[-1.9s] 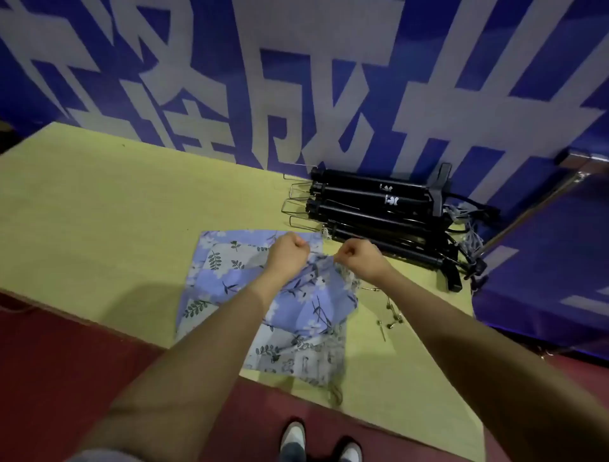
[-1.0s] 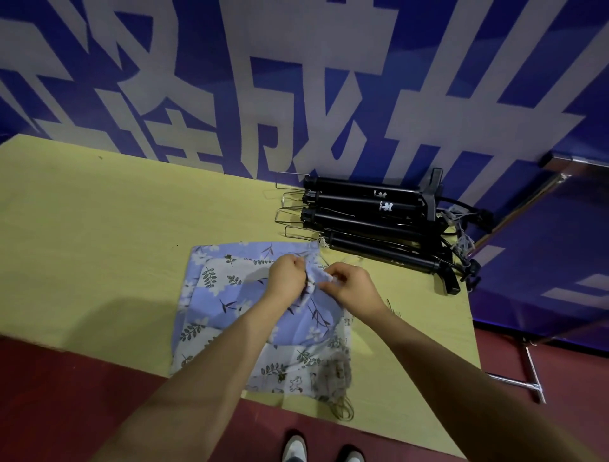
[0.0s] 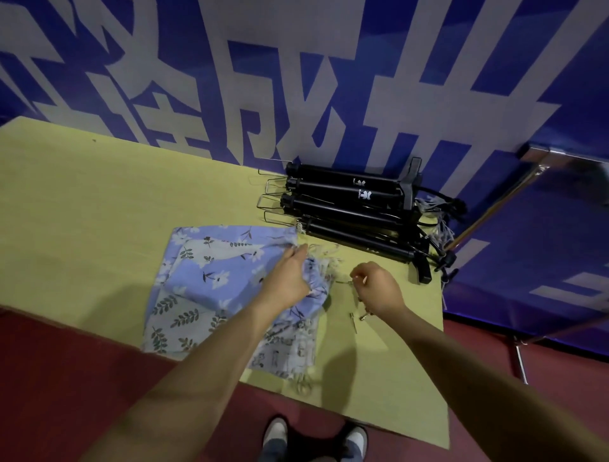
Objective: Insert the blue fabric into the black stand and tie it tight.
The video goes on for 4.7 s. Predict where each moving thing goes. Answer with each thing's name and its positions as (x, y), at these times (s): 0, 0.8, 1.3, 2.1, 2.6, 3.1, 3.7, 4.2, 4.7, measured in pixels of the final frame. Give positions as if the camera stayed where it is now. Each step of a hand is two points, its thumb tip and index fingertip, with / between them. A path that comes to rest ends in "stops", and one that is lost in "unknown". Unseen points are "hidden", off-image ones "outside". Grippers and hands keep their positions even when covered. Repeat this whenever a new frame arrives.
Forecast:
blue floral drawstring bag: (249, 281) (256, 280) (262, 278) (274, 243) (283, 236) (275, 240) (263, 247) (264, 247) (266, 252)
black hand pump: (354, 178) (354, 178) (354, 178) (354, 178) (361, 177) (367, 167) (377, 190) (366, 211) (367, 228)
left hand: (300, 281)/(304, 240) (296, 273)/(298, 246) (268, 230)/(274, 182) (294, 183)/(286, 155) (299, 183)/(295, 156) (290, 185)/(281, 155) (266, 189)/(250, 139) (292, 215)/(306, 185) (254, 222)/(244, 207)
right hand: (354, 276)/(350, 274) (343, 288)/(344, 290) (287, 249)/(291, 252) (340, 190)/(344, 176) (348, 181)/(355, 169) (354, 174)/(358, 149) (368, 199)/(367, 173) (345, 212)/(349, 185) (337, 221)/(348, 201)

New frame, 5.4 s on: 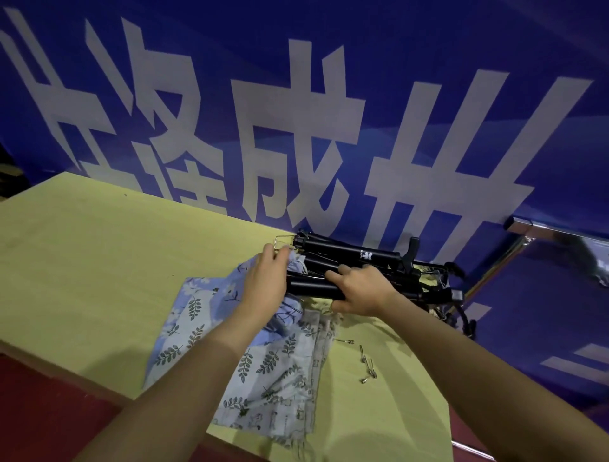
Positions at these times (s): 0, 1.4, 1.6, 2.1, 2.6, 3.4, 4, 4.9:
blue floral drawstring bag: (266, 305) (261, 307) (262, 309) (272, 305) (263, 303) (261, 285) (260, 278) (263, 286)
black hand pump: (357, 290) (314, 186) (300, 194) (308, 223) (288, 239) (254, 241) (259, 224) (266, 226)
left hand: (276, 263)/(282, 242) (285, 241)/(264, 236) (279, 246)/(255, 245) (280, 270)/(264, 257) (264, 238)/(260, 215) (258, 217)/(253, 205) (254, 211)/(257, 196) (256, 227)/(251, 211)
right hand: (326, 297)/(324, 268) (289, 285)/(275, 258) (289, 281)/(284, 268) (278, 241)/(291, 235) (273, 261)/(286, 244) (298, 246)/(298, 228) (292, 217)/(296, 219) (342, 222)/(346, 227)

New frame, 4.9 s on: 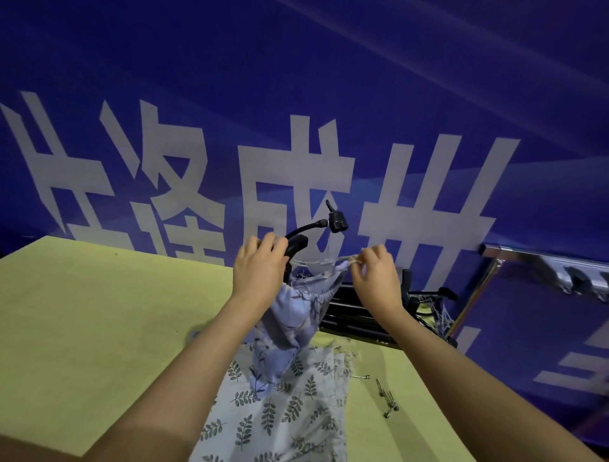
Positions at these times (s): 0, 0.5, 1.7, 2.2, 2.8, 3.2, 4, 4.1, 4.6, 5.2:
blue floral drawstring bag: (290, 324) (284, 325) (476, 324) (521, 391) (528, 398) (529, 417) (515, 386) (511, 385) (526, 414) (513, 406)
black hand pump: (290, 267) (287, 264) (477, 254) (545, 319) (553, 332) (576, 345) (551, 318) (551, 319) (570, 330) (532, 325)
left hand: (279, 268)/(275, 254) (275, 278)/(272, 257) (517, 234)/(507, 224) (584, 318)/(570, 302) (593, 339)/(587, 324) outside/(607, 334) (564, 297)/(565, 297) (576, 297)/(571, 296) (595, 317)/(576, 316) (579, 339)/(547, 325)
right hand: (354, 257)/(358, 262) (334, 227)/(347, 245) outside outside outside outside (590, 267)/outside (589, 265)/outside outside outside

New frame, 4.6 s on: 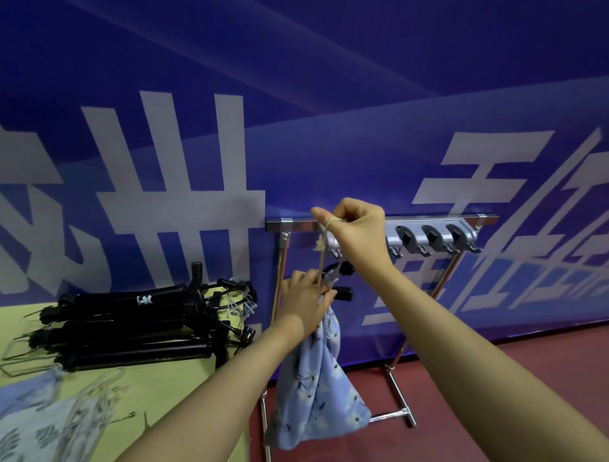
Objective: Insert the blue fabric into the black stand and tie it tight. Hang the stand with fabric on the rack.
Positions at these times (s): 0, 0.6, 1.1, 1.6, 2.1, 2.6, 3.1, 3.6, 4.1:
blue floral drawstring bag: (317, 381) (314, 373) (327, 362) (331, 338) (316, 337) (311, 337) stops
black hand pump: (333, 295) (312, 295) (324, 347) (330, 321) (319, 322) (319, 317) stops
white leaf-print drawstring bag: (33, 433) (33, 433) (33, 433) (33, 433) (33, 433) (33, 433) (33, 433) outside outside
left hand: (333, 285)/(325, 285) (329, 307)/(312, 297) (335, 291)/(328, 282) (330, 253)/(336, 256) (333, 266)/(334, 266) (279, 298)/(283, 299) (104, 388)/(114, 384) (50, 456)/(34, 457) (17, 442)/(38, 425)
right hand: (317, 206)/(339, 230) (326, 224)/(348, 250) (336, 280)/(332, 282) (348, 249)/(344, 251) (342, 263)/(346, 268) (301, 296)/(301, 303) (147, 376)/(142, 388) (72, 440)/(54, 430) (48, 401)/(46, 400)

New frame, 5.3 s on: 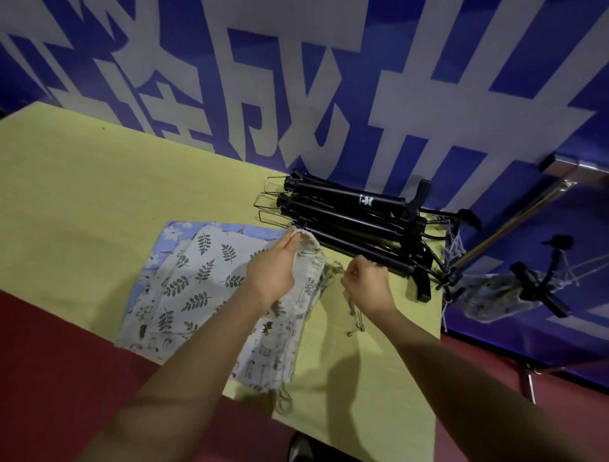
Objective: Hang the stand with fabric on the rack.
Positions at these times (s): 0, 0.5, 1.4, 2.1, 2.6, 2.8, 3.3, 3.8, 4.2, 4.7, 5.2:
white leaf-print drawstring bag: (224, 281) (207, 275) (257, 233) (256, 233) (256, 263) (251, 261) (247, 294) (245, 294) (239, 295) (246, 282) (258, 283)
black hand pump: (358, 198) (358, 198) (358, 197) (364, 187) (388, 204) (392, 229) (387, 255) (387, 247) (369, 235) (344, 197) (314, 125)
left hand: (277, 270)/(299, 228) (260, 251)/(276, 203) (310, 209)/(312, 178) (301, 212)/(302, 179) (291, 223)/(290, 176) (289, 217)/(275, 165) (273, 246)/(279, 184) (269, 238)/(277, 181) (277, 250)/(286, 186) (309, 226)/(290, 201) (295, 189)/(261, 186)
right hand: (348, 270)/(348, 272) (286, 256)/(286, 251) (355, 207)/(365, 188) (362, 194)/(359, 165) (382, 212)/(381, 186) (384, 237)/(382, 206) (389, 258)/(373, 227) (384, 251)/(369, 220) (365, 240)/(342, 211) (337, 208)/(322, 185) (284, 238)/(293, 217)

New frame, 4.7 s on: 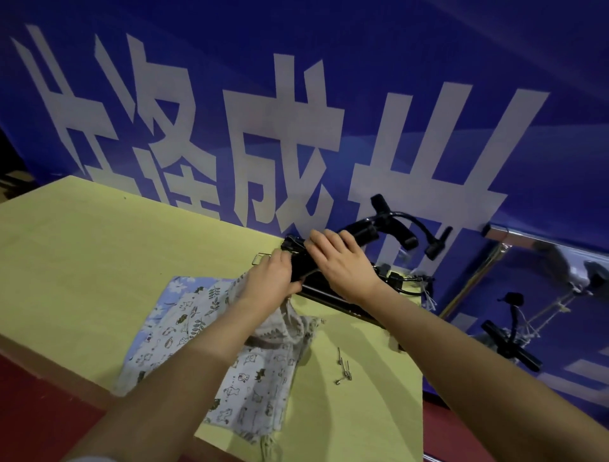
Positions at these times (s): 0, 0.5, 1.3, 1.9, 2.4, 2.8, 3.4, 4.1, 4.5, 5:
white leaf-print drawstring bag: (252, 310) (264, 306) (276, 320) (277, 318) (266, 295) (270, 305) (283, 303) (291, 293) (352, 287) (598, 408)
black hand pump: (328, 251) (305, 198) (302, 236) (305, 249) (290, 228) (280, 243) (293, 234) (312, 225) (357, 217) (568, 299)
left hand: (301, 275)/(286, 255) (290, 243)/(264, 241) (284, 279)/(266, 267) (268, 265)/(275, 242) (276, 230)/(299, 185) (265, 234)/(281, 202) (311, 219)/(291, 208) (329, 227)/(319, 200) (371, 219)/(349, 201) (596, 303)/(529, 281)
right hand: (323, 257)/(311, 241) (280, 283)/(288, 268) (297, 241)/(297, 238) (293, 253)/(300, 247) (281, 244)/(290, 220) (321, 258)/(312, 244) (354, 193)/(351, 196) (369, 116)/(371, 149) (466, 67)/(427, 123) outside

